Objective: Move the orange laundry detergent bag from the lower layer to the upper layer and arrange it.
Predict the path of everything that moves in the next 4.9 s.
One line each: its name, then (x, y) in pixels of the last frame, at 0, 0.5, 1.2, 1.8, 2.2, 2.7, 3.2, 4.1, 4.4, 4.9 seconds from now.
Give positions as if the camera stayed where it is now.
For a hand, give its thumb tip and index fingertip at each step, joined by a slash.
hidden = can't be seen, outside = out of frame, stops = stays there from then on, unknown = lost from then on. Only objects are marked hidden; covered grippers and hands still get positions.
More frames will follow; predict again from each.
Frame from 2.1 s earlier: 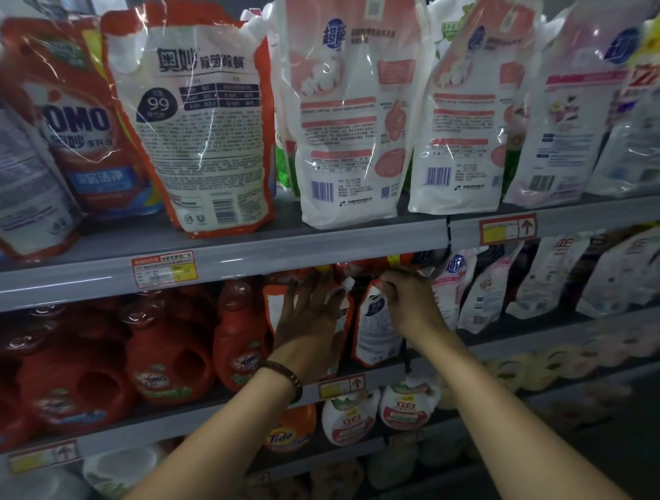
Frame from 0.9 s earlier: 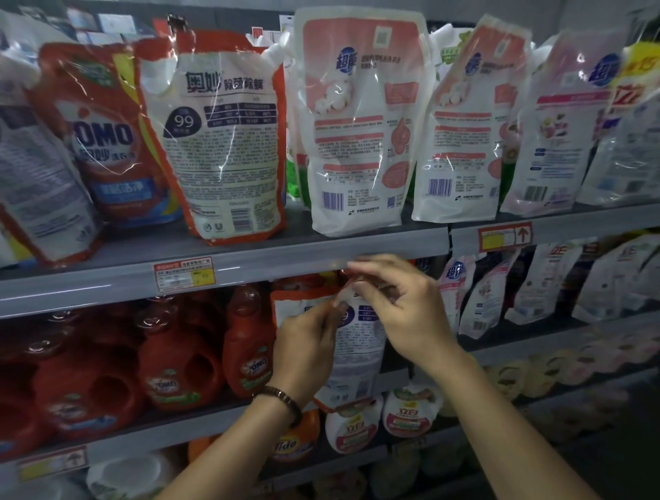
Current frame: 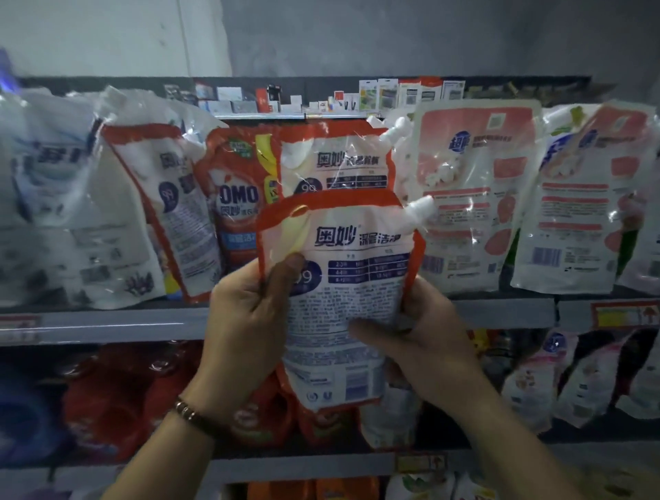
orange-edged white detergent pouch with blue print: (336, 299) (258, 200) (254, 218) (250, 216) (241, 213) stops
orange-edged white antibacterial detergent pouch: (335, 170) (335, 170) (335, 170) (335, 170) (335, 170) (341, 209) (352, 200) (503, 372) (494, 394) (482, 394)
left hand: (292, 258)/(310, 267) (171, 161)/(202, 190) (226, 233)/(194, 200) (241, 234)/(179, 165) (300, 237)/(284, 202) (327, 236)/(304, 208) (332, 232)/(314, 196) (452, 373)/(457, 356) (452, 387)/(453, 382) (430, 386)/(439, 394)
right hand: (354, 325)/(364, 283) (258, 225)/(277, 208) (234, 223)/(281, 179) (301, 231)/(311, 218) (331, 233)/(365, 196) (333, 223)/(375, 184) (385, 222)/(418, 170) (529, 382)/(540, 353) (522, 383)/(534, 376) (511, 381)/(515, 379)

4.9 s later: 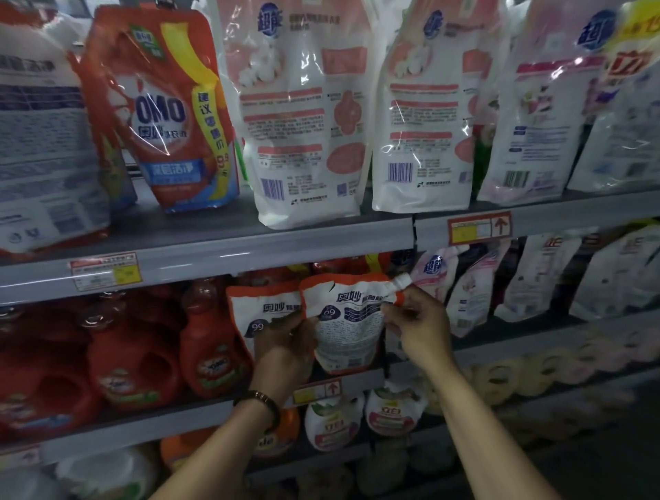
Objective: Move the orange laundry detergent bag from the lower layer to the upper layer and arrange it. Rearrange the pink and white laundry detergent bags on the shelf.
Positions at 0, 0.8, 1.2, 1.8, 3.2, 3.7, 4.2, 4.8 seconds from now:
pink and white detergent pouch: (428, 283) (428, 283) (428, 283) (428, 283) (430, 309) (434, 320) (425, 305) (332, 253)
left hand: (308, 323)/(315, 329) (312, 329)/(313, 328) (343, 348)/(345, 346) (415, 306)/(403, 275) (406, 285)/(412, 272) (395, 288)/(405, 303) (398, 298)/(378, 279) (316, 281)/(318, 278)
right hand: (385, 307)/(384, 304) (382, 321)/(381, 313) (401, 338)/(399, 329) (438, 331)/(437, 321) (459, 296)/(467, 285) (479, 291)/(468, 302) (486, 254)/(465, 263) (415, 167)/(393, 189)

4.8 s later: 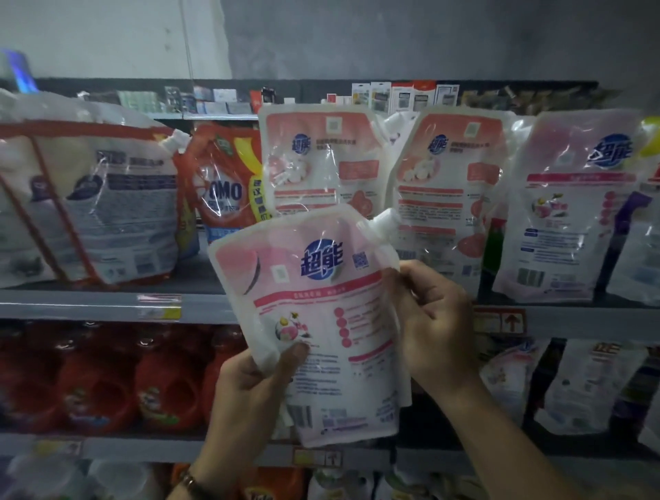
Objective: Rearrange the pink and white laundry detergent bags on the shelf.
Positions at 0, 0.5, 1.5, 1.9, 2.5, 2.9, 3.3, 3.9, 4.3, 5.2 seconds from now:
pink and white detergent pouch: (322, 325) (205, 212) (219, 202) (224, 206) (211, 205) stops
peach and white detergent pouch: (325, 170) (325, 170) (325, 170) (325, 170) (325, 170) (317, 202) (317, 200) (306, 173) (357, 216) (456, 368)
left hand: (302, 348)/(306, 345) (170, 238)/(182, 240) (185, 205)/(197, 213) (188, 216)/(187, 211) (271, 241)/(248, 198) (309, 232)/(297, 222) (307, 230)/(302, 216) (286, 205)/(281, 185) (327, 256)/(325, 231) (420, 380)/(415, 360)
right hand: (390, 266)/(374, 280) (251, 281)/(292, 215) (168, 310)/(226, 247) (175, 313)/(221, 252) (273, 262)/(311, 212) (294, 263)/(335, 211) (300, 265)/(345, 210) (326, 244)/(356, 177) (373, 287)/(451, 203) (475, 380)/(488, 367)

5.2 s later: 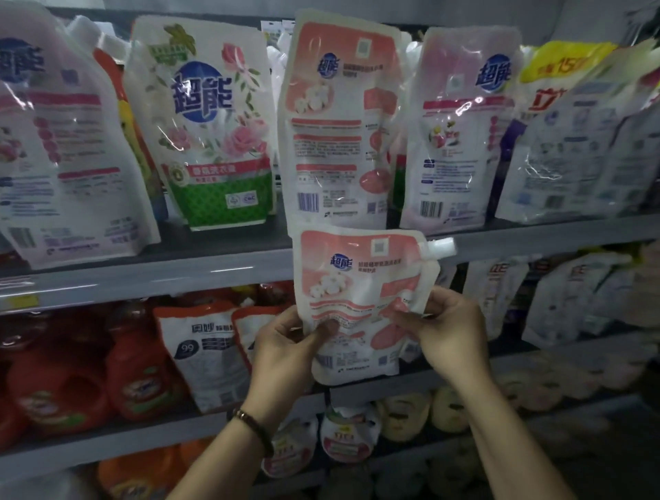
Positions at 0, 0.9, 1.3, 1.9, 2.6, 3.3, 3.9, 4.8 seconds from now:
peach and white detergent pouch: (361, 304) (369, 336) (362, 334) (354, 328) stops
pink and white detergent pouch: (420, 312) (420, 312) (420, 312) (420, 312) (431, 309) (449, 313) (443, 323) (424, 355)
left hand: (334, 323)/(329, 305) (341, 339)/(340, 341) (326, 340)/(329, 343) (400, 355)/(403, 341) (436, 292)/(431, 276) (449, 299)/(454, 295) (439, 296)/(454, 298) (416, 289)/(434, 295)
right hand: (386, 313)/(397, 299) (394, 330)/(396, 321) (399, 316)/(394, 328) (414, 334)/(408, 329) (450, 352)/(448, 347) (447, 335)/(455, 303) (456, 333)/(457, 310) (455, 345)/(445, 334)

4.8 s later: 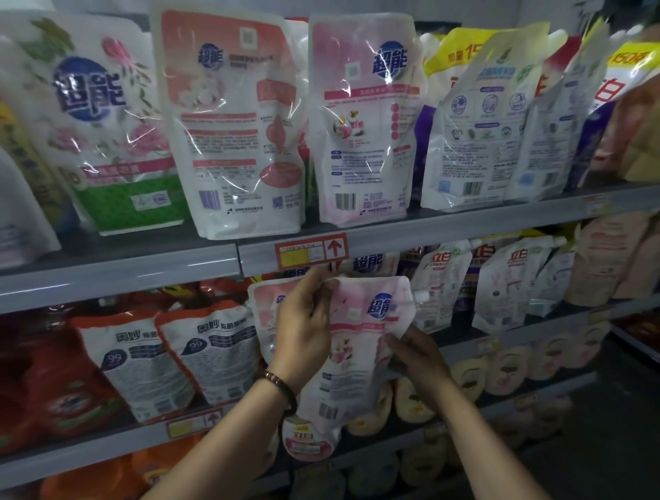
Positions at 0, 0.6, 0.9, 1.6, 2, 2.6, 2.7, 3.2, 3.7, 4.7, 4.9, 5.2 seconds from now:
pink and white detergent pouch: (356, 348) (304, 300) (255, 242) (80, 112) (87, 128) (100, 148) (89, 151) stops
peach and white detergent pouch: (239, 126) (239, 126) (239, 126) (239, 126) (239, 126) (239, 126) (239, 126) (239, 126) (240, 133) (219, 116) (244, 122) (282, 147)
left hand: (328, 282)/(342, 287) (217, 224)/(228, 216) (212, 292)/(182, 225) (95, 227)/outside (98, 213)/outside (102, 235)/outside (104, 231)/(3, 160) (170, 203)/(141, 156) (210, 147)/(199, 140) (153, 130)/(158, 142) (177, 139)/(178, 144) (215, 169)/(221, 169)
right hand: (388, 336)/(380, 326) (349, 270)/(340, 267) (296, 210)/(285, 212) (102, 82)/(91, 88) (112, 103)/(123, 121) (125, 134)/(143, 92) (117, 137)/(138, 93) (169, 146)/(160, 138) (252, 155)/(247, 148) (274, 128)/(285, 74) (304, 122)/(331, 107) (357, 144)/(351, 156)

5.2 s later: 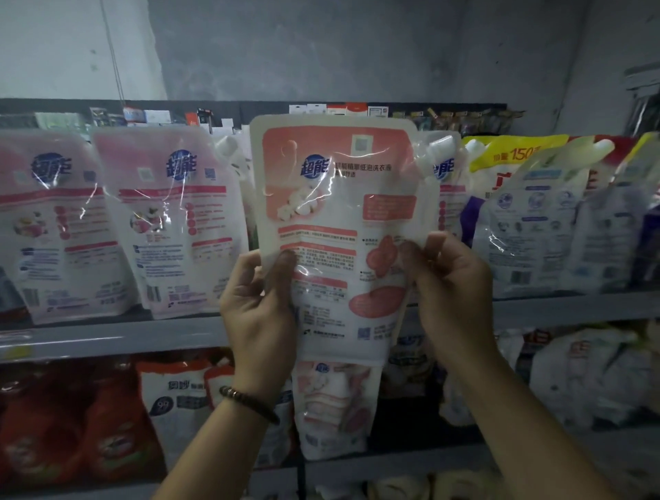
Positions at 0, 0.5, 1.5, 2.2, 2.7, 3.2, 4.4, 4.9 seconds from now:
peach and white detergent pouch: (340, 239) (382, 316) (438, 379) (425, 399) (420, 396) (420, 392) (419, 376) (419, 376)
left hand: (285, 259)/(290, 259) (324, 326)/(334, 321) (385, 382)/(391, 380) (380, 401)/(377, 399) (373, 394)/(377, 402) (380, 401)/(368, 390) (271, 299)/(279, 308) (93, 266)/(86, 258)
right hand: (407, 244)/(401, 252) (449, 312)/(445, 331) (470, 367)/(464, 380) (455, 385)/(453, 398) (452, 380)/(444, 392) (449, 382)/(450, 381) (312, 297)/(309, 289) (161, 273)/(161, 264)

